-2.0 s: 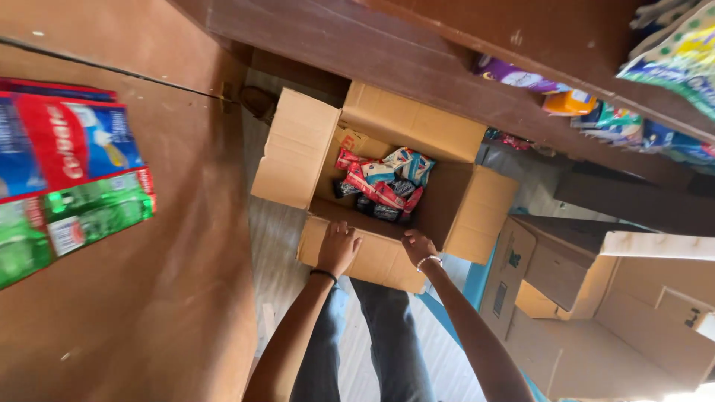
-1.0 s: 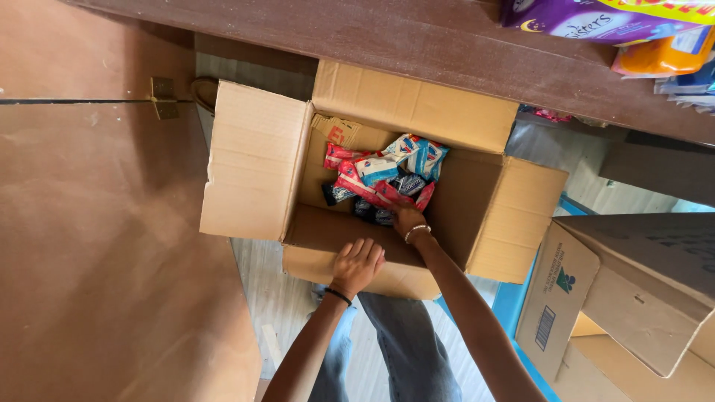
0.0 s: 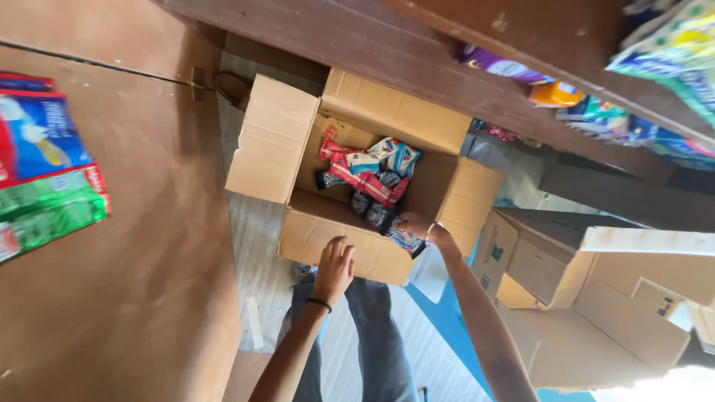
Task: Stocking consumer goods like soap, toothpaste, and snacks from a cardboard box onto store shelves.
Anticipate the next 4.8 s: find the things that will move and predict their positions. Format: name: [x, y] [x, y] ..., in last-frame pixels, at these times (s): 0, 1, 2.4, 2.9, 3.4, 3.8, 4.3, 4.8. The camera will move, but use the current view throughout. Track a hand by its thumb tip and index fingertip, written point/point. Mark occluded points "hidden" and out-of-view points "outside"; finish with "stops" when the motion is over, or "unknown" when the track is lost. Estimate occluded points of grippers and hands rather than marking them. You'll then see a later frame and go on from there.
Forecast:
dark blue soap sachet strip: [388, 222] outside hidden hidden hidden hidden hidden hidden
left hand: [351, 259]/[352, 246] [390, 356]/[407, 326] unknown
right hand: [393, 226]/[399, 226] [429, 292]/[407, 288] [426, 245]/[403, 225] [455, 271]/[413, 244] [537, 318]/[437, 249] [522, 316]/[443, 283] outside/[471, 336] [544, 347]/[473, 312]

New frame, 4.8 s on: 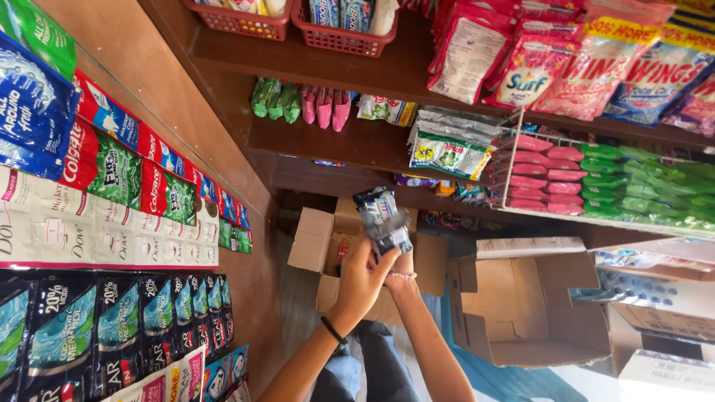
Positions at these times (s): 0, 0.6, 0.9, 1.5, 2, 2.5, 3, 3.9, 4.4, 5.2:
dark blue soap sachet strip: [382, 220] [330, 208] [324, 180] [294, 101] [288, 100] [284, 104] [285, 103] hidden hidden hidden
dark blue soap sachet strip: hidden hidden hidden hidden hidden hidden hidden [388, 255] [388, 255] [374, 260]
left hand: [397, 254]/[387, 243] [336, 233]/[328, 227] [332, 204]/[320, 197] [263, 101]/[265, 93] [254, 97]/[262, 101] [260, 99]/[258, 100] [275, 102]/[257, 99] [376, 290]/[371, 276] [377, 285]/[375, 276] [370, 289]/[364, 277]
right hand: [403, 228]/[382, 220] [368, 223]/[364, 208] [357, 197]/[366, 179] [305, 113]/[311, 91] [289, 114]/[301, 79] [298, 120]/[297, 85] [299, 122]/[297, 89] [391, 285]/[391, 281] [351, 268]/[344, 260] [380, 271]/[374, 253]

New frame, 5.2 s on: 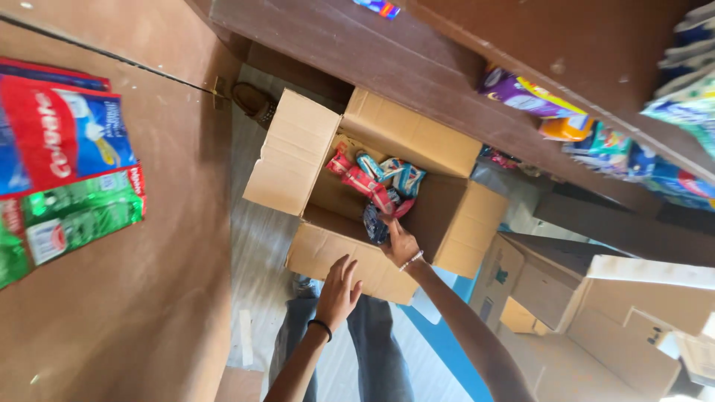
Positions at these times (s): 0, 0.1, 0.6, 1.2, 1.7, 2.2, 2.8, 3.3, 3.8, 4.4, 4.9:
dark blue soap sachet strip: [378, 219] [382, 231] [393, 265] [483, 359] outside hidden hidden hidden hidden hidden hidden
left hand: [362, 282]/[357, 260] [366, 281]/[357, 260] [402, 296]/[402, 279] outside unknown
right hand: [383, 245]/[382, 215] [387, 254]/[388, 226] [402, 307]/[426, 283] outside/[537, 383] [472, 305]/[422, 279] [473, 310]/[431, 287] [491, 290]/[459, 257] outside outside unknown

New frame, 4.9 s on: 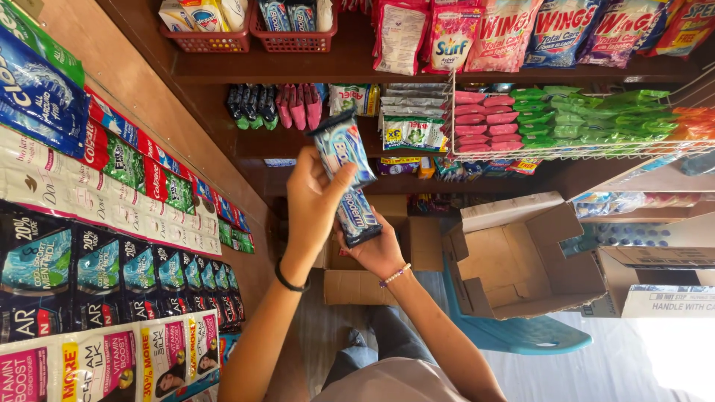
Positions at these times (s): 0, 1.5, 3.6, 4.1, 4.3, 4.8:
dark blue soap sachet strip: [347, 179] [322, 165] hidden hidden hidden hidden
left hand: [349, 168]/[337, 156] [300, 182]/[299, 174] [308, 103]/[305, 100] [356, 198]/[356, 193] [374, 254]/[372, 250] [369, 291]/[368, 281]
right hand: [373, 208]/[350, 205] [327, 180]/[342, 149] [344, 113]/[351, 92] [373, 189]/[371, 186] [380, 240]/[379, 240] [394, 284]/[393, 281]

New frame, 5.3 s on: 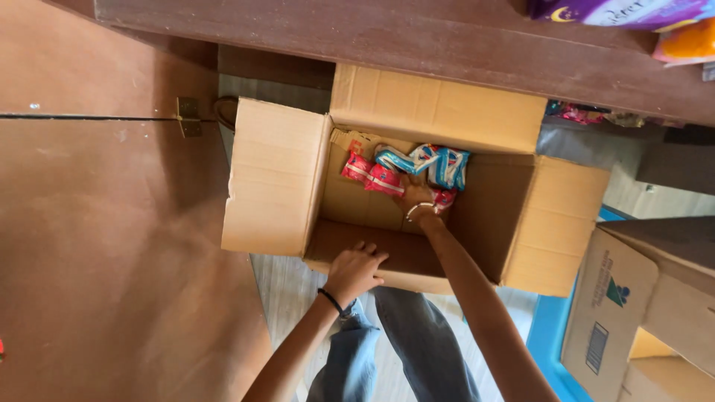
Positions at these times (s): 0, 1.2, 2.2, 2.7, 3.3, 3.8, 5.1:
pink soap sachet strip: [390, 182] [314, 381] hidden hidden hidden hidden hidden
left hand: [381, 283]/[384, 257] [364, 253]/[379, 254] unknown
right hand: [392, 197]/[401, 174] [425, 274]/[419, 268] unknown

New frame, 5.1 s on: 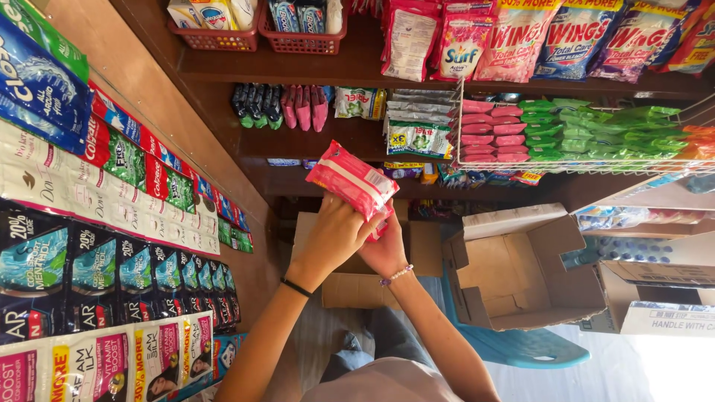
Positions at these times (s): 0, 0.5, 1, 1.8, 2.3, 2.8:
pink soap sachet strip: [354, 186] [360, 191] [364, 199] [367, 202] [384, 201] [385, 213]
left hand: [383, 218]/[378, 196] [390, 235]/[383, 203] [390, 238]/[379, 222] [388, 244]/[371, 226] [390, 237]/[383, 224] [376, 242]/[359, 214]
right hand: [389, 198]/[366, 190] [388, 204]/[364, 194] [390, 208]/[361, 199] [394, 208]/[369, 202] [400, 206]/[381, 200] [410, 212]/[381, 203]

